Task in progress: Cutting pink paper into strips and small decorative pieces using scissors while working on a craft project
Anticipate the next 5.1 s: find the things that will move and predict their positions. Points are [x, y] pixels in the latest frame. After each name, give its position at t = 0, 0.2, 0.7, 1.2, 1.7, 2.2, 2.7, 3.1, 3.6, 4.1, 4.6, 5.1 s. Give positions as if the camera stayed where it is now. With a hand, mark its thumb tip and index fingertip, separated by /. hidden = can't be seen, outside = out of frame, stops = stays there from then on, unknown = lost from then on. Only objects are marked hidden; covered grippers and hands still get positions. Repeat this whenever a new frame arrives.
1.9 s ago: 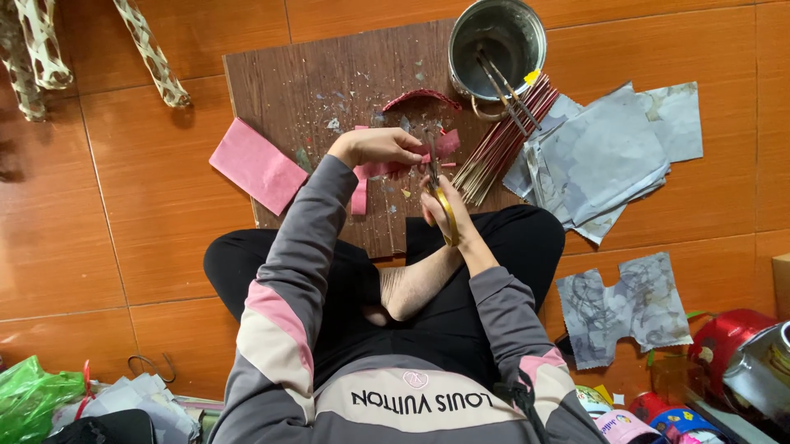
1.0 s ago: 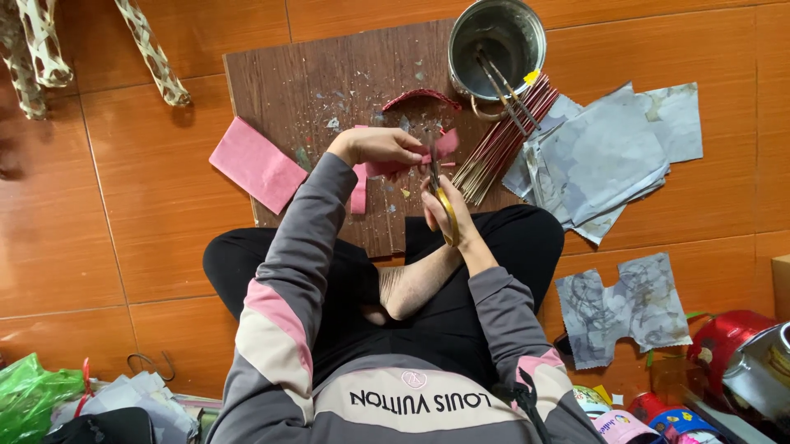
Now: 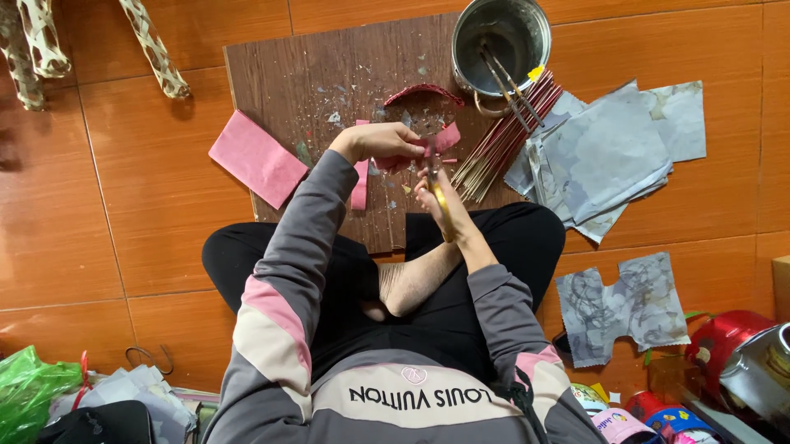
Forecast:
pink paper strip: [427, 146] [430, 147] [436, 145] [440, 144] [441, 144] [443, 145] [430, 149] [429, 144] [422, 145] [423, 144] [423, 141] [437, 152]
left hand: [425, 154]/[421, 167] [425, 159]/[423, 172] [427, 157]/[425, 169] [431, 155]/[428, 168] [428, 156]/[425, 170] [432, 157]/[430, 170] [424, 156]/[421, 164] [423, 157]/[422, 159] [419, 154]/[416, 157] [415, 150]/[414, 154] [410, 146]/[408, 145] [425, 153]/[422, 150]

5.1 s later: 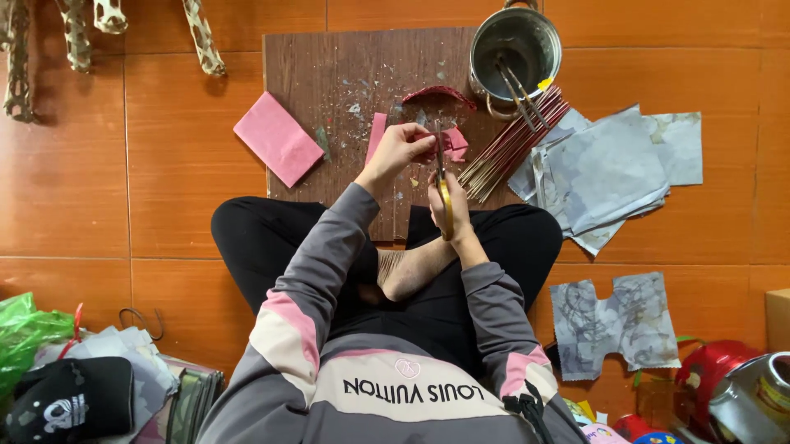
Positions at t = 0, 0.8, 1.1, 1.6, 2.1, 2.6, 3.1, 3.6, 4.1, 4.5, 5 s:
gold-handled scissors: [442, 179] [444, 187] [442, 190] [439, 187] [432, 183] [422, 120] [412, 114] [406, 107] [422, 110] [504, 171] [498, 166]
pink paper strip: [449, 139] [451, 146] [450, 150] [449, 147] [445, 142] [431, 85] [426, 81] [420, 83] [427, 96] [458, 124] [464, 113]
left hand: [438, 139]/[435, 137] [439, 147]/[436, 145] [438, 151]/[435, 147] [435, 145]/[432, 144] [430, 140]/[426, 140] [415, 81]/[414, 84] [404, 78]/[402, 81] [397, 81]/[396, 84] [395, 98]/[393, 103] [450, 150]/[448, 143] [442, 122]/[444, 115]
right hand: [430, 183]/[430, 178] [430, 194]/[429, 188] [426, 196]/[426, 189] [424, 194]/[424, 183] [415, 192]/[417, 182] [415, 126]/[414, 125] [405, 115]/[407, 115] [395, 110]/[399, 111] [410, 123]/[414, 103] [487, 170]/[486, 166] [481, 166]/[482, 165]

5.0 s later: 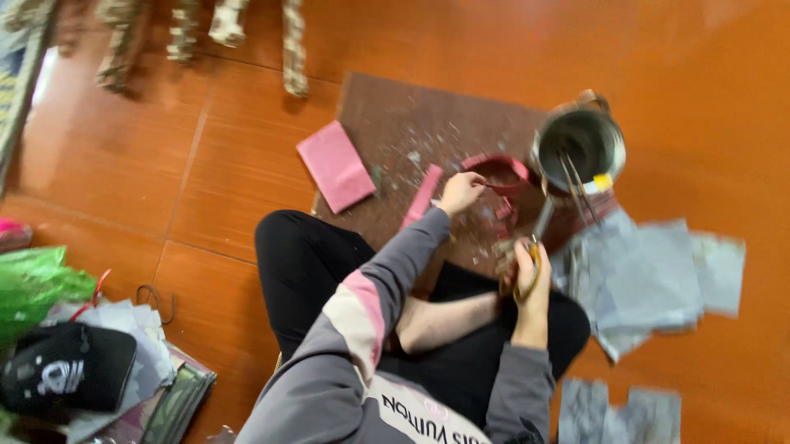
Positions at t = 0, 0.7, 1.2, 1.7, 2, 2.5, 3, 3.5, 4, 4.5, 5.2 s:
gold-handled scissors: [533, 247] [515, 249] [510, 260] [511, 260] [471, 254] [439, 261] [426, 265] [411, 270] [450, 265] stops
pink paper strip: [509, 185] [476, 123] stops
pink paper strip: [423, 196] [423, 196] [410, 208] [418, 216] [413, 236] [401, 257] [380, 246] [369, 253] [389, 293] [399, 299] [383, 313]
left hand: [486, 188]/[489, 182] [418, 235]/[397, 220] [408, 234]/[401, 222] [432, 236]/[421, 230] [438, 245]/[437, 255] [430, 251]/[435, 251] [369, 224]/[400, 230] [362, 215]/[375, 210] [396, 261]/[411, 257] [403, 268]/[420, 269] [408, 281]/[417, 287]
right hand: [517, 242]/[517, 241] [501, 242]/[504, 246] [498, 249]/[501, 255] [499, 251]/[502, 254] [451, 254]/[463, 252] [415, 266]/[428, 252] [393, 283]/[409, 259] [385, 288]/[396, 266] [417, 270]/[438, 252] stops

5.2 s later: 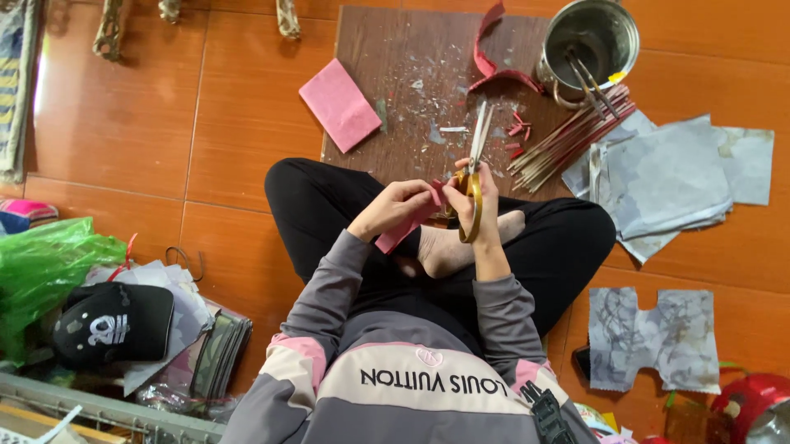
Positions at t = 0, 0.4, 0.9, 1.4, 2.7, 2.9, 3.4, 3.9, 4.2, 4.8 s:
gold-handled scissors: [473, 173] [474, 169] [461, 170] [471, 165] [513, 148] [520, 140] [526, 144] [514, 148] [515, 138] [514, 140]
pink paper strip: [412, 218] [408, 215] [408, 223] [432, 182] [474, 126] [481, 127] [495, 121] [480, 119] stops
left hand: [433, 194]/[443, 200] [432, 193]/[440, 199] [433, 202]/[440, 209] [439, 194]/[440, 188] [503, 106]/[501, 120] [512, 114]/[508, 127] [520, 117]/[516, 124] [512, 110]/[508, 120] stops
right hand: [445, 186]/[457, 163] [447, 182]/[461, 157] [442, 194]/[445, 168] [445, 178]/[459, 156] [500, 154]/[506, 144] [507, 143]/[510, 139] [514, 149]/[514, 150] [499, 149]/[503, 146] [502, 142]/[507, 138] [498, 141]/[500, 134]

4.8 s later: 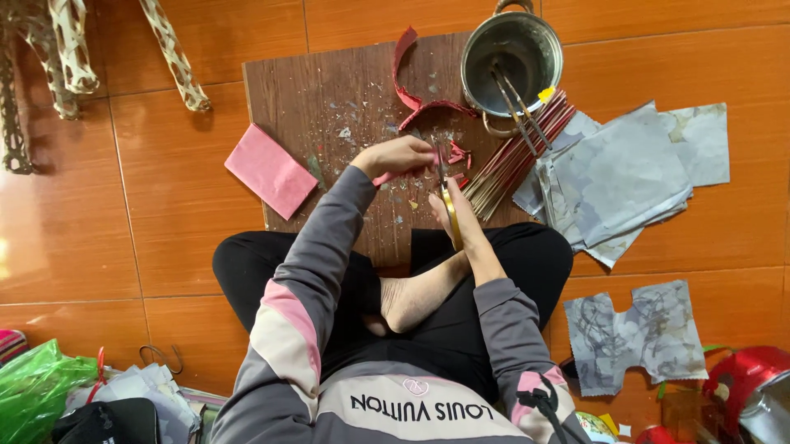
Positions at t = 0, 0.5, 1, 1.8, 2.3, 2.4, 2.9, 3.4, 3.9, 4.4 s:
gold-handled scissors: [446, 189] [442, 188] [443, 192] [443, 189] [447, 192] [447, 190] [440, 199] [437, 201] stops
pink paper strip: [405, 169] [405, 166] [413, 169] [406, 171] [407, 177] [412, 168] [422, 167] [423, 170] [430, 163] [421, 167]
left hand: [435, 156]/[435, 170] [431, 156]/[431, 169] [433, 157]/[432, 171] [433, 162]/[432, 175] [429, 175]/[434, 182] [429, 168]/[433, 175] [431, 171]/[432, 181] [439, 171]/[434, 180] [437, 162]/[431, 178] [429, 171]/[428, 180]
right hand: [429, 194]/[431, 184] [427, 194]/[430, 182] [426, 197]/[431, 187] [429, 193]/[429, 193] [432, 200]/[431, 190] [431, 196]/[432, 186] [426, 206]/[427, 199] [423, 211]/[425, 203] [425, 208]/[427, 196] [421, 216]/[424, 213]

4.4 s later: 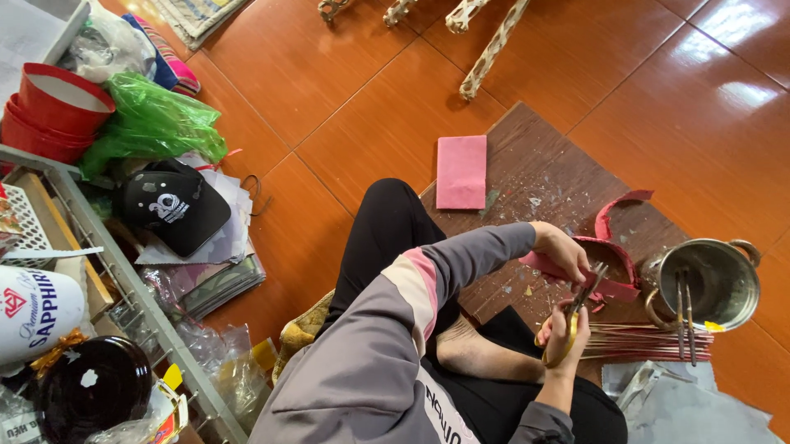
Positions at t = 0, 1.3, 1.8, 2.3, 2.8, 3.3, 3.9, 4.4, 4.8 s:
pink paper strip: [580, 277] [590, 282] [593, 281] [595, 285] [593, 284] [594, 286] [595, 285] [590, 278] [595, 276]
left hand: [583, 285]/[574, 290] [584, 285]/[572, 289] [588, 286]/[575, 290] [586, 283]/[572, 286] [588, 279]/[569, 287] [588, 276]/[569, 285] [590, 276]/[582, 284] [582, 273]/[581, 273] [584, 269]/[585, 269]
right hand: [556, 307]/[559, 307] [555, 305]/[556, 300] [555, 308]/[558, 299] [554, 301]/[558, 296] [568, 307]/[559, 297] [552, 301]/[552, 306] [551, 306]/[555, 298] [562, 295]/[560, 288] [549, 290]/[559, 285]

